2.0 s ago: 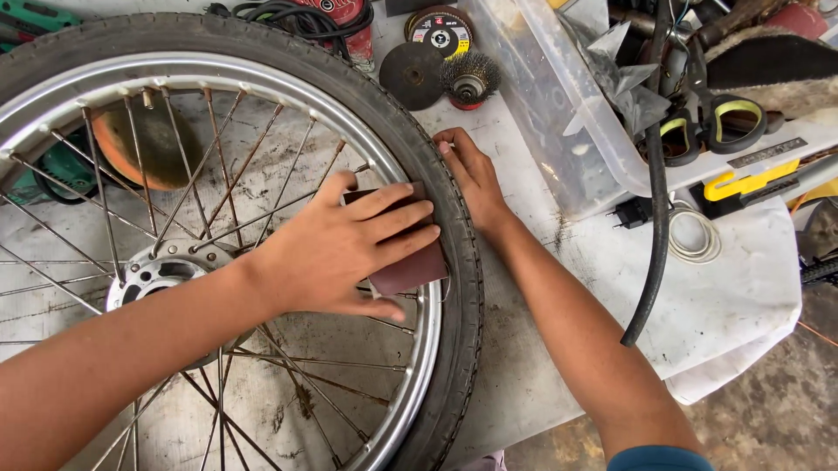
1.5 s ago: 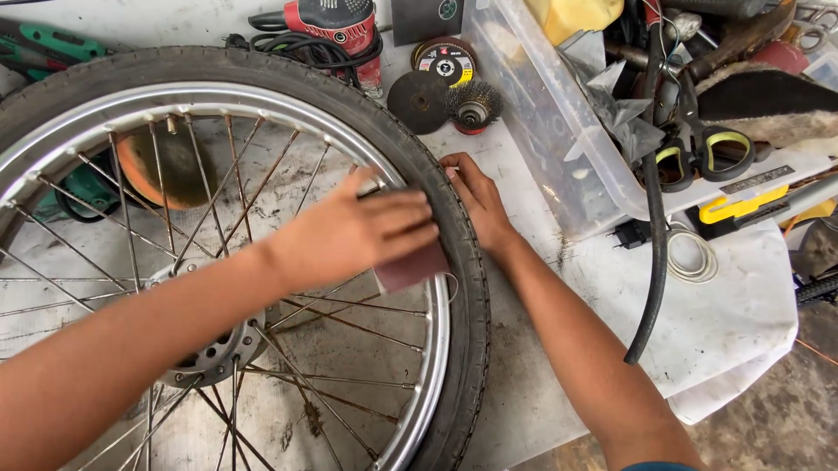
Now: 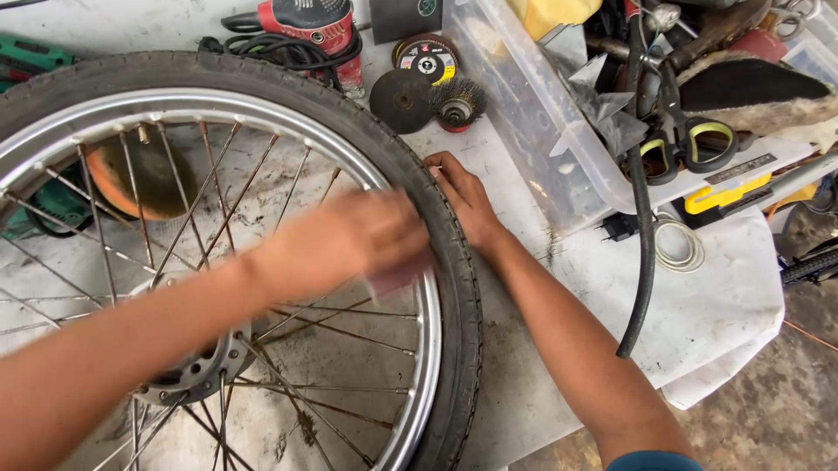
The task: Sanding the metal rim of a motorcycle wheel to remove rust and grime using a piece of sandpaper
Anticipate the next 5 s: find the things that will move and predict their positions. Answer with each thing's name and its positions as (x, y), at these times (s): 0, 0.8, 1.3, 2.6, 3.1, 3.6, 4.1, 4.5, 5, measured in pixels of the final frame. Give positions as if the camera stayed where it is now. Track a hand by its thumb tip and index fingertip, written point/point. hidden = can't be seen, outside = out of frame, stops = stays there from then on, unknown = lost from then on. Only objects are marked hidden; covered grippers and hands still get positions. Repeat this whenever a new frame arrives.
maroon piece of sandpaper: (395, 256) (389, 249) (374, 239) (339, 193) (364, 195) (344, 189) (348, 184) (288, 136) (333, 142)
left hand: (386, 243)/(419, 247) (370, 245)/(410, 237) (347, 247)/(394, 220) (328, 213)/(367, 188) (388, 254)/(420, 243) (372, 239)/(409, 219) (366, 236)/(408, 214) (330, 193)/(362, 167) (383, 193)/(377, 198)

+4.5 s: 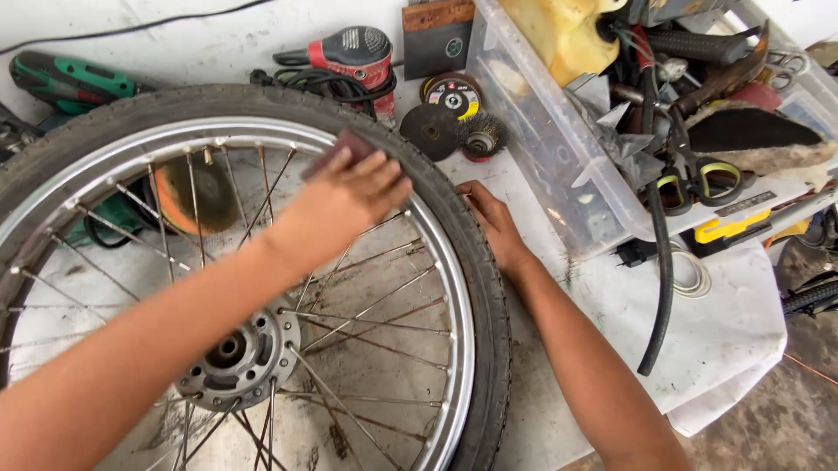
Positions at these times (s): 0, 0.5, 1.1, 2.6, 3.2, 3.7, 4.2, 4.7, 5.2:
maroon piece of sandpaper: (343, 160) (384, 167) (377, 162) hidden hidden (123, 181) (140, 142) (323, 136) (56, 248)
left hand: (376, 213)/(408, 190) (426, 214)/(421, 218) (417, 205)/(421, 215) (231, 127)/(244, 132) outside (200, 165)/(207, 169) (223, 137)/(225, 137) (378, 165)/(385, 166) (88, 235)/(96, 208)
right hand: (467, 192)/(453, 193) (469, 191)/(455, 192) (466, 191)/(453, 194) (485, 183)/(468, 183) (471, 181)/(457, 182) (476, 184)/(464, 181) (472, 188)/(461, 183) (474, 193)/(469, 178) (501, 167)/(490, 167)

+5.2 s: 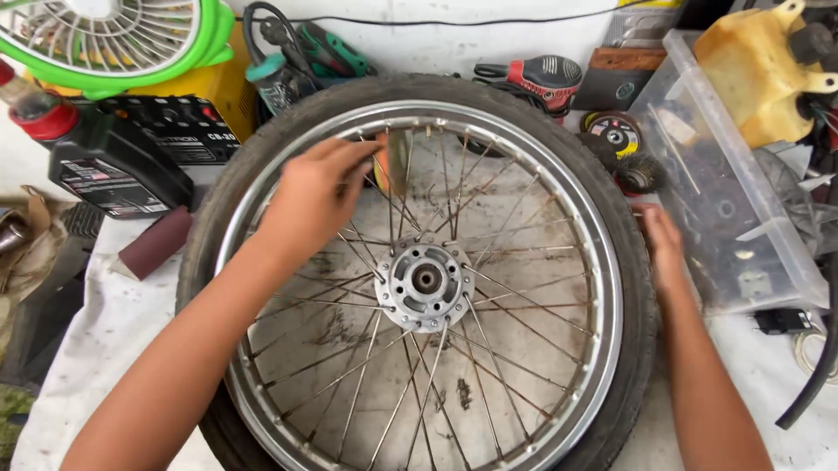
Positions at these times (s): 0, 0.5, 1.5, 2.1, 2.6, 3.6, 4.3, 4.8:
maroon piece of sandpaper: (351, 170) (357, 196) (290, 193) (239, 247) (298, 163) (184, 291) (211, 267) (211, 276)
left hand: (372, 167)/(386, 150) (324, 174)/(339, 127) (188, 226)/(197, 205) (157, 226)/(196, 206) (158, 225)/(190, 205) (143, 339)/(166, 297) (158, 375)/(168, 329) (160, 375)/(168, 331)
right hand: (655, 207)/(640, 205) (370, 227)/(345, 156) (286, 209)/(285, 183) (282, 246)/(203, 260) (331, 161)/(272, 156) (238, 323)/(190, 346) (268, 283)/(190, 313) (266, 308)/(203, 335)

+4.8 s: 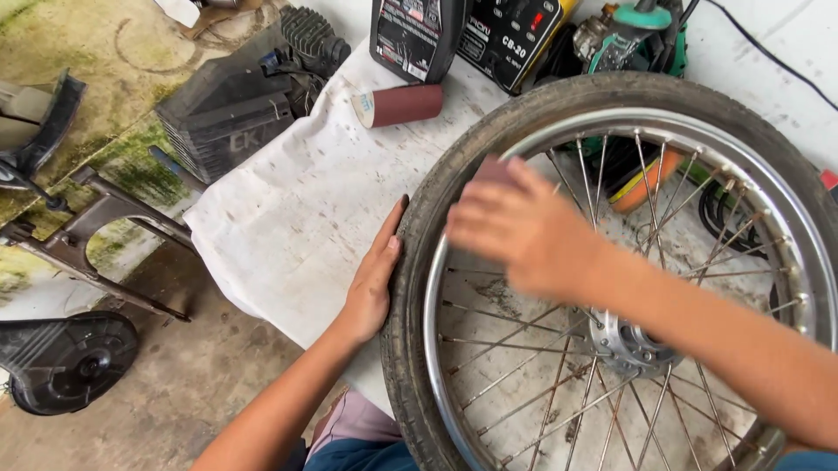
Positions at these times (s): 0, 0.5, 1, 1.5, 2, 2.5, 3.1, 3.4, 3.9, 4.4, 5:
maroon piece of sandpaper: (491, 186) (475, 225) (476, 244) (447, 261) (449, 260) (450, 257) (415, 267) (417, 245) (424, 244) (456, 182) (427, 408)
left hand: (392, 238)/(400, 199) (393, 238)/(401, 200) (391, 242)/(401, 203) (390, 239)/(402, 200) (360, 231)/(405, 198) (352, 232)/(395, 202) (337, 236)/(394, 203) (333, 234)/(388, 206) (331, 245)/(386, 213) (333, 233)/(397, 208) (335, 234)/(403, 209)
right hand: (512, 247)/(447, 231) (503, 256)/(456, 224) (479, 283)/(434, 257) (440, 323)/(406, 290) (444, 320)/(408, 290) (442, 308)/(412, 270) (410, 327)/(380, 276) (406, 292)/(386, 229) (402, 306)/(382, 248) (443, 221)/(423, 175) outside/(400, 426)

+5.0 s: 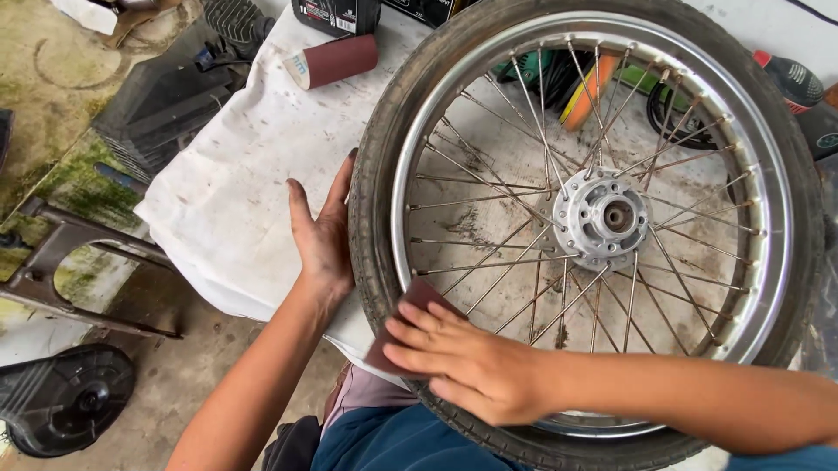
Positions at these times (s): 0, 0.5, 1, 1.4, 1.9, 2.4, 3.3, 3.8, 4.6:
maroon piece of sandpaper: (410, 327) (390, 267) (386, 218) (417, 100) (501, 8) (447, 53) (761, 57) (609, 6) outside
left hand: (290, 185)/(357, 156) (292, 187)/(355, 156) (299, 201)/(346, 161) (306, 186)/(351, 157) (344, 144)/(367, 138) (409, 3)/(436, 20) (427, 3)/(440, 24) (416, 16)/(432, 29) (413, 23)/(423, 36)
right hand: (431, 384)/(386, 348) (405, 319)/(360, 284) (393, 263)/(358, 221) (419, 142)/(396, 97) (481, 29)/outside (439, 97)/(427, 47) (750, 76)/(736, 52) (584, 53)/(577, 5) outside

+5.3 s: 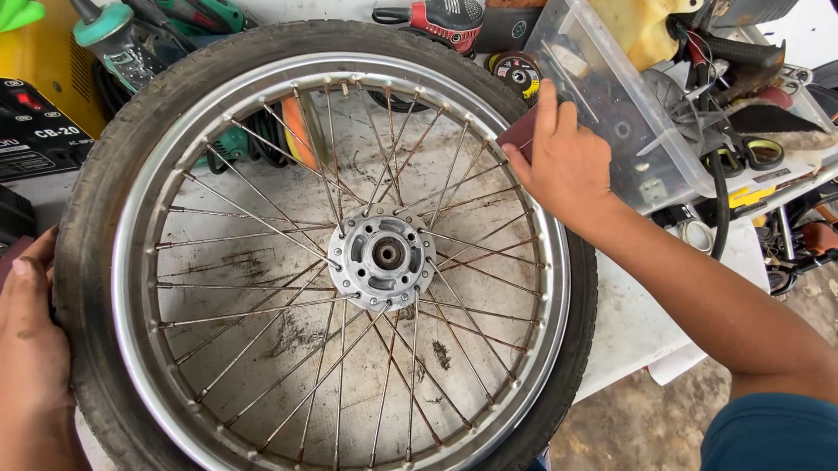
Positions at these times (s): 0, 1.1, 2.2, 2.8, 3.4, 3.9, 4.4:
maroon piece of sandpaper: (524, 137) (402, 51) (456, 69) (443, 71) (490, 97) (476, 79) (356, 44)
left hand: (21, 262)/(63, 230) (82, 273)/(59, 231) (187, 196)/(151, 132) (165, 227)/(140, 154) (203, 236)/(197, 177) (208, 236)/(202, 179) (185, 216)/(138, 146)
right hand: (504, 147)/(552, 81) (384, 72)/(412, 12) (435, 87)/(464, 44) (429, 82)/(456, 50) (467, 109)/(504, 79) (467, 99)/(488, 56) (332, 69)/(365, 11)

